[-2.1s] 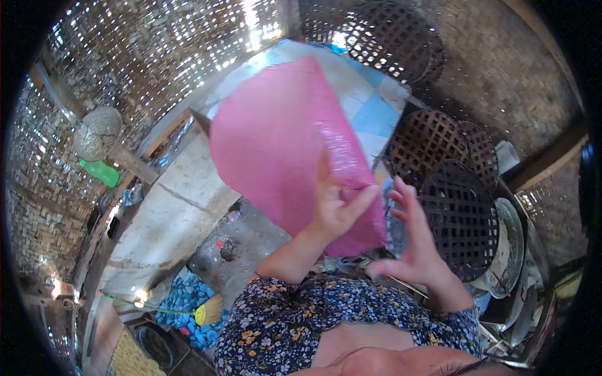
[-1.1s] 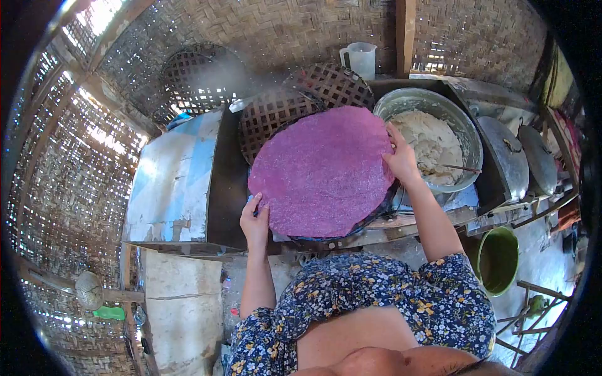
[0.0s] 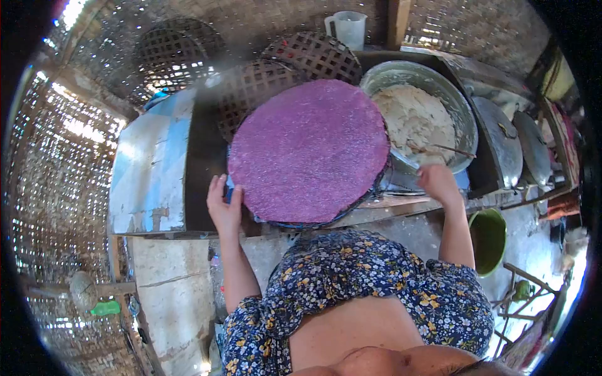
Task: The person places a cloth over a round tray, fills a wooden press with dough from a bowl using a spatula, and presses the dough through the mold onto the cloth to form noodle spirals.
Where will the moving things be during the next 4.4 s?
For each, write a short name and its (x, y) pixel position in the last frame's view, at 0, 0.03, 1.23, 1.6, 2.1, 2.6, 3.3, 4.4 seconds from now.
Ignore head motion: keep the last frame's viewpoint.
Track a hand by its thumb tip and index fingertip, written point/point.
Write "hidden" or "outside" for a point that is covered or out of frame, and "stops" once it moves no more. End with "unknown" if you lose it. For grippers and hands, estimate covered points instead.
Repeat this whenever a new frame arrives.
wooden press mold with metal cylinder: hidden hidden (470, 194) (403, 116) (475, 80) (403, 95) (425, 80) (309, 98)
wooden press plunger with white peg: hidden hidden (475, 189) (417, 115) (501, 72) (515, 97) (458, 83) (380, 93)
thin wooden spatula: (451, 149) (451, 149) (451, 149) (451, 149) (451, 149) (451, 149) hidden (427, 120)
left hand: (237, 188)/(223, 176) (236, 187)/(222, 175) (233, 297)/(198, 316) (383, 132)/(379, 104) (453, 95)/(450, 90) (421, 109)/(421, 89) (443, 91)/(437, 62) (343, 86)/(324, 72)
right hand: (419, 181)/(420, 172) (420, 190)/(421, 181) (479, 236)/(501, 210) (436, 152)/(410, 159) (490, 86)/(513, 63) (536, 83)/(542, 73) (496, 93)/(491, 86) (435, 123)/(432, 121)

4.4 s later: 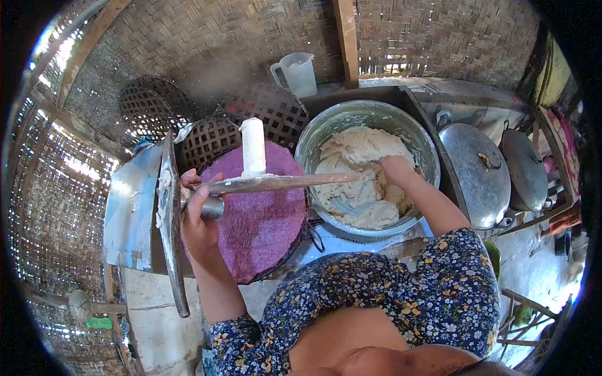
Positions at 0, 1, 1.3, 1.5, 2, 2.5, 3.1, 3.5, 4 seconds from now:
wooden press mold with metal cylinder: (172, 207) (316, 168) (326, 157) (319, 156) (326, 156) (304, 137) (320, 135) (294, 134) (218, 167)
wooden press plunger with white peg: (255, 179) (313, 197) (334, 196) (333, 197) (331, 199) (330, 190) (343, 193) (331, 188) (321, 218)
thin wooden spatula: (378, 167) (386, 151) (389, 122) (384, 138) (391, 125) (378, 100) (372, 132) (381, 138) (398, 197)
left hand: (202, 189)/(194, 172) (331, 181)/(322, 154) (337, 167)/(329, 148) (325, 164)/(316, 152) (334, 166)/(326, 148) (312, 151)/(311, 133) (332, 148)/(326, 122) (309, 141)/(307, 120) (251, 191)/(246, 155)
right hand: (387, 169)/(386, 167) (422, 161)/(408, 151) (392, 143)/(380, 121) (385, 153)/(377, 143) (410, 139)/(408, 128) (422, 129)/(431, 116) (390, 149)/(400, 140) (405, 166)/(409, 161) (373, 189)/(300, 226)

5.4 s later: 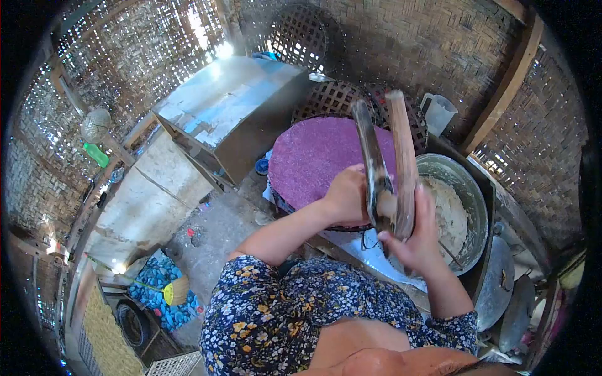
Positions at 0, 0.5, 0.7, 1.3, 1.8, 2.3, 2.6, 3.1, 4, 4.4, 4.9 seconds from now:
wooden press mold with metal cylinder: (376, 183) (326, 176) (333, 173) (325, 165) (322, 157) (335, 168) (344, 175) (367, 159) (302, 163) (291, 157) (291, 153)
wooden press plunger with white peg: (404, 179) (362, 163) (358, 159) (342, 154) (343, 153) (357, 168) (367, 175) (387, 157) (314, 150) (306, 144) (310, 143)
left hand: (382, 206)/(387, 182) (276, 87)/(312, 62) (278, 89)/(303, 90) (265, 98)/(280, 107) (253, 90)/(270, 100) (278, 97)/(301, 108) (355, 156)/(365, 177) (341, 185)/(343, 177) (236, 101)/(261, 88) (217, 96)/(242, 78) (212, 94)/(240, 74)
right hand: (382, 236)/(417, 184) (402, 212)/(365, 203) (390, 186)/(371, 208) (381, 199)/(375, 197) (382, 213)/(384, 194) (393, 230)/(390, 204) (394, 226)/(393, 198) (400, 205)/(399, 186) (341, 164)/(344, 184) (341, 169)/(341, 168) (343, 173)/(343, 163)

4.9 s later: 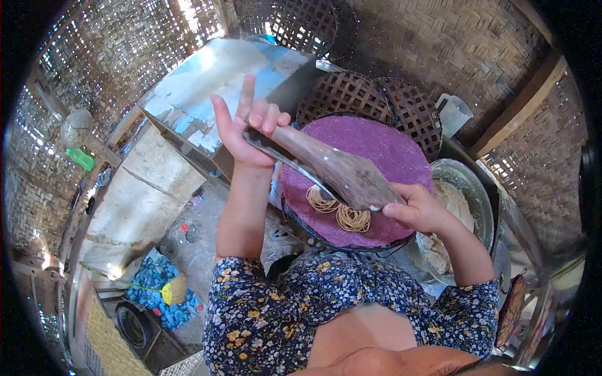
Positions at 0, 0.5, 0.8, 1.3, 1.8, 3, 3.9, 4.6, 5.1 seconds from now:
wooden press mold with metal cylinder: (325, 186) (343, 183) (347, 180) (380, 160) (367, 167) (369, 164) (385, 177) (412, 167) (419, 151)
wooden press plunger with white peg: (348, 175) (368, 177) (369, 171) (400, 156) (381, 156) (388, 159) (405, 177) (427, 166) (436, 148)
left hand: (211, 99)/(251, 73) (340, 144)/(352, 153) (344, 165)/(348, 166) (326, 154)/(326, 145) (297, 81)/(329, 73) (276, 57)/(316, 57) (379, 152)/(381, 157) (372, 167)/(365, 164) (435, 164)/(429, 144)
right hand: (384, 210)/(376, 189) (397, 214)/(394, 201) (396, 208)/(394, 193) (420, 187)/(408, 195) (407, 172)/(401, 195) (413, 190)/(412, 188) (427, 207)/(427, 214) (445, 200)/(439, 206) (450, 186)/(439, 187)

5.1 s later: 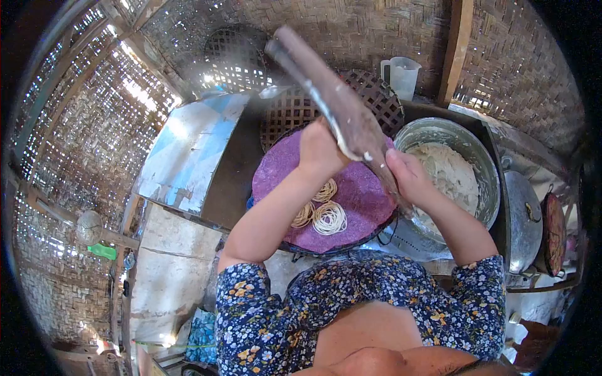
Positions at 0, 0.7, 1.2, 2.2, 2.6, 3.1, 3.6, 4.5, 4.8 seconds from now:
wooden press mold with metal cylinder: (340, 139) (442, 190) (418, 180) (347, 167) (346, 168) (430, 167) (432, 168) (422, 149) (433, 156)
wooden press plunger with white peg: (357, 127) (511, 207) (505, 184) (411, 195) (396, 199) (440, 199) (436, 204) (438, 195) (440, 202)
thin wooden spatula: hidden hidden (495, 215) (443, 201) (440, 203) (488, 173) (506, 193) (475, 182) (472, 176)
left hand: (362, 142)/(350, 127) (404, 199)/(405, 192) (433, 195)/(443, 171) (376, 189)/(368, 144) (368, 189)/(376, 166) (438, 177)/(433, 154) (436, 177)/(430, 158) (425, 149)/(430, 141) (434, 159)/(436, 148)
right hand: (386, 156)/(383, 161) (482, 214)/(513, 167) (540, 209)/(548, 210) (443, 209)/(446, 204) (439, 205)/(444, 208) (507, 192)/(493, 187) (489, 195)/(492, 183) (481, 196)/(481, 192) (477, 189)/(483, 186)

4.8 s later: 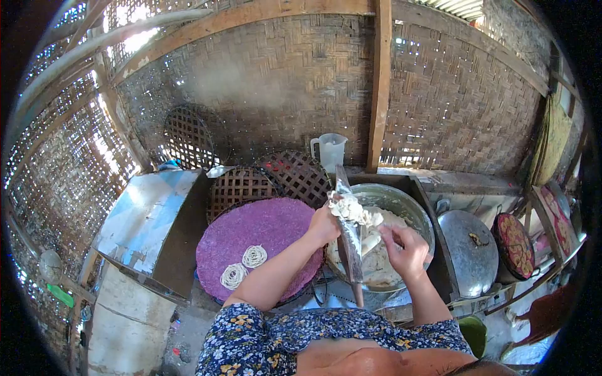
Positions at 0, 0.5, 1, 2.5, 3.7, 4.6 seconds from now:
wooden press mold with metal cylinder: (348, 216) (354, 221) (341, 218) (344, 217) (283, 192) (300, 222)
wooden press plunger with white peg: (360, 254) (361, 264) (351, 256) (357, 249) (314, 256) (347, 200)
thin wooden spatula: (378, 224) (385, 213) (388, 228) (372, 208) (351, 232) (366, 236)
left hand: (349, 219)/(350, 209) (357, 237)/(356, 217) (343, 225)/(340, 216) (346, 219)/(343, 207) (276, 211)/(286, 200) (327, 212)/(323, 194)
right hand: (388, 234)/(394, 230) (392, 225)/(399, 221) (408, 238)/(406, 233) (383, 223)/(390, 219) (357, 235)/(358, 229) (376, 252)/(377, 251)

